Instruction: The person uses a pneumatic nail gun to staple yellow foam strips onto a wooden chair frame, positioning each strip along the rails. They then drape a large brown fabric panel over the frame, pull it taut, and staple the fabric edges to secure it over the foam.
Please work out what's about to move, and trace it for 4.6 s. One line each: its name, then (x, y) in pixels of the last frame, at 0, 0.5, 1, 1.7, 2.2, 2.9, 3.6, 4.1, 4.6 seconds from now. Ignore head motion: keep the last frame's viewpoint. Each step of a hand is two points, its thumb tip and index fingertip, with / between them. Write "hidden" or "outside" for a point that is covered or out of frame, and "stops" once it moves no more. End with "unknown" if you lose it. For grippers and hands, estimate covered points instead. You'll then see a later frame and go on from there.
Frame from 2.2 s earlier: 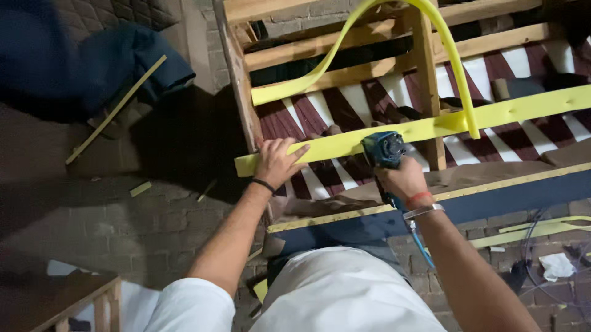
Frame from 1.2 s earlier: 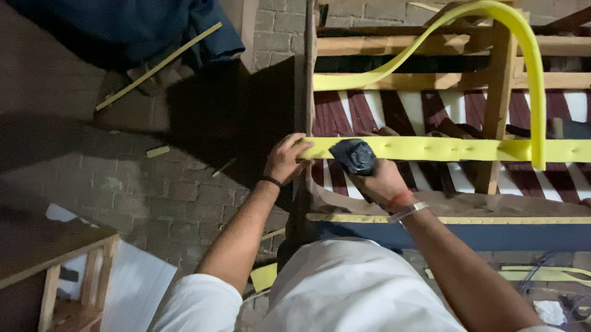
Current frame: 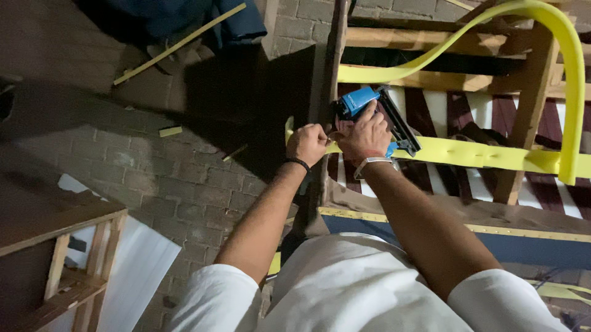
blue pneumatic staple gun: (374, 115) (382, 115) (434, 153) (420, 169) (425, 164) (395, 183) (279, 164) (289, 210) (290, 326)
long curved yellow foam strip: (508, 9) (508, 9) (508, 9) (530, 32) outside outside outside outside (315, 257)
shorter yellow foam strip: hidden hidden outside (305, 22) (331, 7) (229, 39) (148, 23) (191, 40) (190, 73)
small yellow foam offcut: (290, 131) (280, 144) hidden hidden hidden hidden hidden hidden hidden
blue air hose: hidden hidden (489, 261) (482, 272) (477, 267) (398, 276) (300, 264) (237, 257) outside
left hand: (326, 138)/(323, 137) (278, 133)/(285, 131) (388, 46)/(404, 20) (429, 79)/(412, 56) (425, 86)/(416, 75) (173, 23)/(182, 29) outside (220, 52)/(226, 48) (269, 245)/(294, 227)
right hand: (328, 132)/(381, 91) (360, 134)/(385, 93) (413, 167)/(434, 136) (399, 187)/(420, 152) (402, 180)/(423, 147) (380, 189)/(385, 181) (260, 167)/(273, 163) (273, 214)/(282, 212) (283, 314)/(289, 320)

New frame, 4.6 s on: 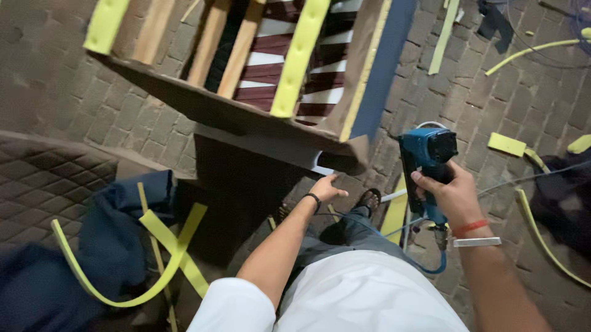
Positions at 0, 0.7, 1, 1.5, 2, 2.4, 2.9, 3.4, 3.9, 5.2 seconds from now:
blue pneumatic staple gun: (427, 171) (493, 117) (479, 89) (467, 32) (464, 2) outside outside outside outside outside
brown fabric panel with blue backing: (383, 69) (410, 31) (376, 53) (385, 14) (346, 64) (361, 14) outside outside outside outside
blue air hose: (425, 268) (490, 221) (495, 176) (480, 111) (506, 90) (551, 69) (571, 38) outside outside outside
left hand: (353, 193)/(342, 170) (320, 123)/(331, 119) (296, 109)/(283, 99) (338, 105)/(335, 99) (204, 93)/(179, 101) (387, 54)/(384, 33) outside outside outside outside
right hand: (414, 176)/(421, 172) (479, 124)/(482, 122) (469, 97)/(472, 93) (456, 41)/(461, 39) (455, 12)/(457, 10) (476, 6)/(480, 3) outside outside outside outside

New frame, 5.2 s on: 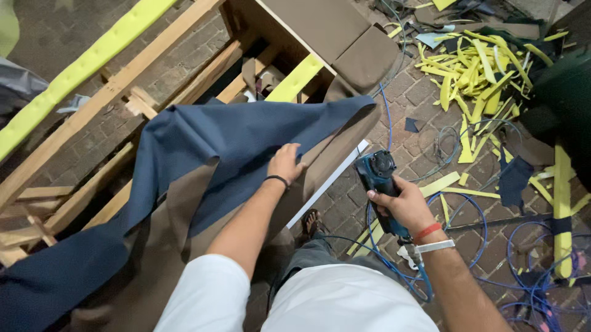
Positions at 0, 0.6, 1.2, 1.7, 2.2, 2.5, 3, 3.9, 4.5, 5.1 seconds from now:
blue pneumatic staple gun: (381, 189) (380, 118) (379, 108) (316, 130) (189, 280) outside outside outside outside outside
brown fabric panel with blue backing: (199, 189) (185, 222) (188, 200) (170, 186) (170, 186) (170, 186) (170, 186) (170, 186) (170, 186) (168, 309)
blue air hose: (425, 286) (452, 168) (463, 141) (401, 160) (262, 284) outside outside outside outside outside
left hand: (305, 164)/(298, 142) (292, 146)/(291, 143) outside (261, 186)/(253, 183) outside outside outside outside outside outside
right hand: (369, 195)/(376, 192) (371, 130)/(373, 127) (369, 121)/(373, 118) (310, 142)/(313, 138) (195, 284)/(200, 274) outside outside outside outside outside

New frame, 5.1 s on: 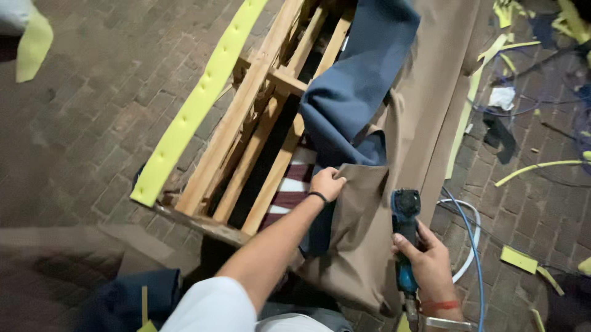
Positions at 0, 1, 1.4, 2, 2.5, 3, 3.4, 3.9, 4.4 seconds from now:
blue pneumatic staple gun: (406, 238) (241, 154) (238, 135) (209, 114) (187, 67) (252, 74) (245, 69) stops
brown fabric panel with blue backing: (392, 134) (319, 160) (319, 160) (319, 160) (338, 105) (327, 91) (324, 59) (353, 21) (354, 3)
blue air hose: (476, 254) (187, 305) (228, 223) (202, 201) (164, 150) (218, 144) (182, 122) hidden hidden
left hand: (347, 178)/(339, 173) (138, 166)/(149, 162) (150, 103)/(160, 104) (270, 82)/(290, 87) (295, 86)/(303, 94) (232, 75)/(242, 84) (255, 7)/(264, 14) outside outside
right hand: (397, 237)/(401, 220) (228, 157)/(255, 138) (228, 138)/(257, 129) (192, 115)/(223, 114) (167, 61)/(196, 71) (237, 70)/(263, 74) (277, 19)/(298, 28) outside/(312, 4) (273, 4)/(275, 13)

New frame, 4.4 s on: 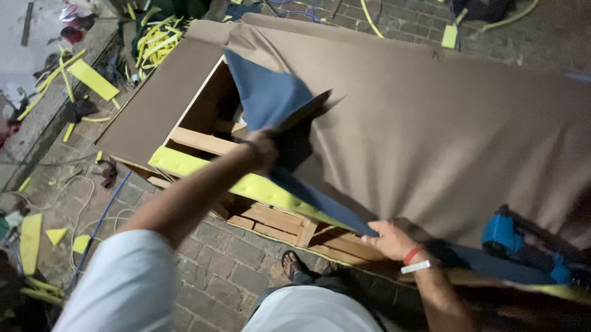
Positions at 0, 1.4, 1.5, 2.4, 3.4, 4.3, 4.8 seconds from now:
brown fabric panel with blue backing: (406, 138) (364, 98) (362, 100) (339, 157) (359, 74) (298, 94) (333, 153)
left hand: (263, 167)/(263, 163) outside outside (263, 209)/(276, 194) outside (214, 137)/(227, 126) (218, 214)/(226, 197)
right hand: (362, 237)/(366, 235) (330, 123)/(327, 126) (335, 125)/(331, 129) (256, 218)/(259, 217) (277, 108)/(291, 92) (278, 186)/(290, 172) (462, 295)/(470, 279)

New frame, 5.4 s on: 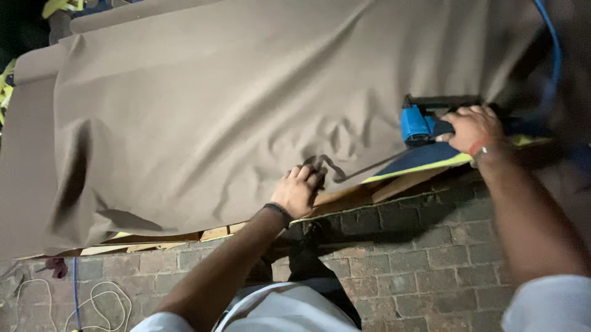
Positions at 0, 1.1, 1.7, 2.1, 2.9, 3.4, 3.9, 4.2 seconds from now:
blue pneumatic staple gun: (438, 124) (472, 126) (472, 126) (472, 126) (472, 126) (462, 121) (392, 234) (350, 233)
brown fabric panel with blue backing: (277, 115) (302, 95) (277, 122) (279, 127) (297, 130) (302, 127) (287, 131) (277, 137)
blue air hose: (557, 51) outside outside hidden hidden (590, 104) (517, 209) (446, 177)
left hand: (312, 192)/(318, 173) (313, 198)/(318, 192) (306, 216)/(311, 211) (308, 204)/(312, 192) (338, 193)/(345, 159) (341, 185)/(337, 152) (341, 187)/(340, 153) (336, 178)/(344, 150)
right hand: (434, 137)/(443, 112) (347, 180)/(343, 176) (354, 197)/(355, 193) (350, 200)/(348, 197) (334, 196)/(335, 195) (449, 133)/(469, 100) (380, 246)/(383, 229) (356, 219)/(342, 208)

